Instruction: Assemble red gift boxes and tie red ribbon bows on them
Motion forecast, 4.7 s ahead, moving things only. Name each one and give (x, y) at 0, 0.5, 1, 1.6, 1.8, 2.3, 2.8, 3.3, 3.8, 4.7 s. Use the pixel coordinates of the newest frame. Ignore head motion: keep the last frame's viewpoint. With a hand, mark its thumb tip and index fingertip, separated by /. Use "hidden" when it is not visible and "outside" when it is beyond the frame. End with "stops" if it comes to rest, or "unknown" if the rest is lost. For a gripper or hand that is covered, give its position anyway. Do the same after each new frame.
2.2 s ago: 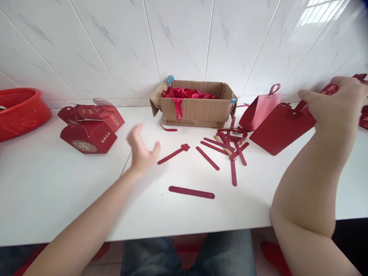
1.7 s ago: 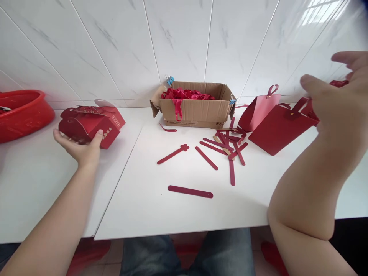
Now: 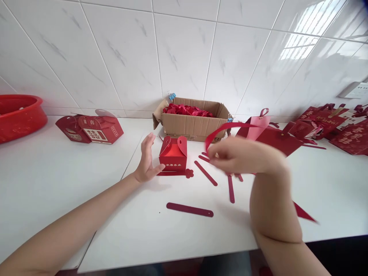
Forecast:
small red gift box with gold lettering: (173, 154) (173, 154) (173, 154) (173, 154) (174, 154) (177, 159) (177, 160) (177, 161) (177, 163) (181, 168)
red satin ribbon: (221, 129) (200, 173) (203, 174) (220, 178) (220, 172) (219, 172) (218, 173) (214, 174) (211, 175) (191, 166)
left hand: (167, 167)/(157, 138) (181, 186)/(178, 194) (180, 180)/(179, 188) (172, 167)/(158, 151) (167, 152)/(163, 142) (166, 152)/(170, 145) (165, 152)/(170, 145) (165, 153)/(170, 145) (166, 154)/(172, 146) (168, 158)/(175, 151)
right hand: (208, 168)/(210, 169) (217, 168)/(224, 169) (203, 179)/(190, 163) (191, 159)/(204, 161) (194, 143)/(204, 148) (190, 145)/(202, 152) (190, 147)/(201, 154) (184, 150)/(192, 149) (183, 152)/(188, 149) (198, 127)/(199, 122)

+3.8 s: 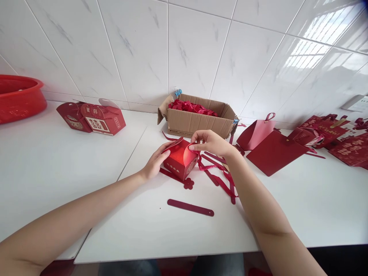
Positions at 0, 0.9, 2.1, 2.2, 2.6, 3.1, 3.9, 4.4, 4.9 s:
small red gift box with gold lettering: (181, 159) (184, 165) (185, 171) (185, 171) (186, 173) (189, 175) (194, 169) (204, 170) (207, 173)
red satin ribbon: (217, 173) (201, 162) (203, 185) (203, 185) (201, 185) (207, 141) (220, 138) (228, 142) (229, 147)
left hand: (171, 150)/(176, 142) (173, 153)/(179, 147) (172, 151)/(183, 154) (172, 152)/(183, 156) (175, 153)/(185, 152) (178, 156)/(181, 149) (180, 187)/(171, 189) (162, 154)/(162, 153) (164, 132)/(172, 107)
right hand: (189, 149)/(193, 146) (211, 123)/(211, 119) (179, 144)/(183, 139) (179, 145)/(178, 138) (183, 142)/(181, 141) (281, 102)/(298, 89) (294, 94)/(313, 77) (297, 96)/(343, 62) (300, 94)/(321, 77)

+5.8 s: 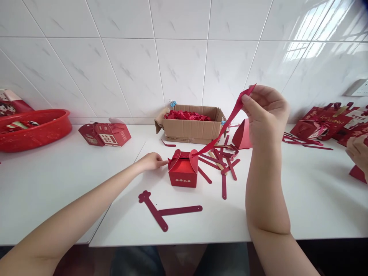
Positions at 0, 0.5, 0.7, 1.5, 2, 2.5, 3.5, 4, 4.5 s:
small red gift box with gold lettering: (183, 169) (182, 169) (181, 171) (176, 168) (177, 173) (179, 174) (185, 173) (191, 171) (188, 170)
red satin ribbon: (210, 146) (205, 149) (194, 153) (190, 130) (182, 125) (184, 124) (188, 121) (196, 122) (197, 128)
left hand: (169, 164)/(161, 167) (166, 133)/(160, 135) (159, 102)/(152, 103) (172, 79)/(169, 81) (176, 81)/(172, 84) (183, 79)/(178, 83) (200, 90)/(194, 85) (203, 112)/(194, 111) (195, 131)/(186, 140)
right hand: (244, 97)/(249, 89) (247, 96)/(248, 96) (242, 91)/(241, 93) (199, 82)/(204, 81) (193, 77)/(198, 71) (194, 80)/(199, 81) (185, 110)/(191, 121) (199, 103)/(193, 116) (192, 110)/(189, 122)

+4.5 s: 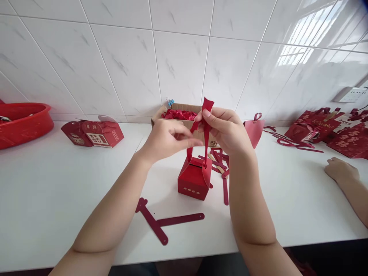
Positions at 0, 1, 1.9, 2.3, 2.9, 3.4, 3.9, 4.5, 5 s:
small red gift box with gold lettering: (194, 179) (184, 181) (193, 178) (193, 178) (193, 180) stops
red satin ribbon: (205, 130) (193, 140) (196, 167) (194, 169) (193, 170) (195, 171) (203, 168) (201, 171) (200, 171)
left hand: (202, 134)/(190, 143) (175, 125)/(170, 138) (190, 164)/(184, 164) (190, 169)/(182, 169) (184, 170)/(177, 175) (185, 171)/(175, 178) (185, 171)/(179, 176) (204, 163)/(198, 160) (202, 157)/(198, 159)
right hand: (201, 110)/(196, 124) (215, 135)/(208, 144) (209, 158)/(206, 156) (200, 172)/(195, 168) (202, 169)/(208, 172) (205, 171)/(216, 180) (211, 170)/(204, 168) (203, 170)/(198, 161) (198, 167)/(195, 166)

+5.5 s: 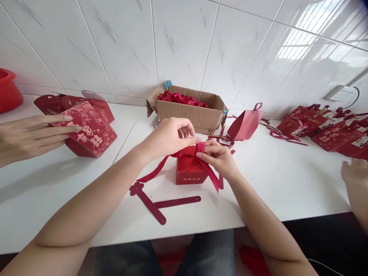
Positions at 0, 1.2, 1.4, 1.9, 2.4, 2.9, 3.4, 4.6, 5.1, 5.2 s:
left hand: (201, 142)/(193, 140) (187, 139)/(184, 138) (201, 146)/(194, 153) (197, 148)/(195, 144) (191, 154)/(196, 148) (198, 152)/(190, 157) (196, 150)/(195, 154) (194, 146)/(193, 142) (195, 148)/(195, 153) (193, 147)/(194, 153)
right hand: (197, 154)/(197, 156) (194, 153)/(193, 163) (195, 152)/(194, 163) (199, 149)/(206, 143) (198, 152)/(200, 147) (197, 151)/(196, 151) (197, 154)/(194, 149) (203, 150)/(211, 151) (208, 146)/(208, 149) (210, 145)/(208, 147)

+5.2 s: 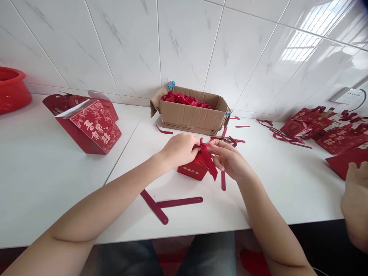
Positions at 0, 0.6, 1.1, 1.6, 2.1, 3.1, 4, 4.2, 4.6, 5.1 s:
red satin ribbon: (205, 154) (201, 154) (196, 156) (199, 158) (198, 157) (198, 157) stops
right hand: (213, 145)/(211, 148) (206, 148)/(205, 138) (212, 154)/(213, 166) (217, 154)/(204, 157) (215, 157)/(199, 154) (214, 157)/(206, 147) (218, 164)/(202, 156) (218, 165)/(201, 157) (218, 170)/(199, 160) (213, 157)/(205, 150)

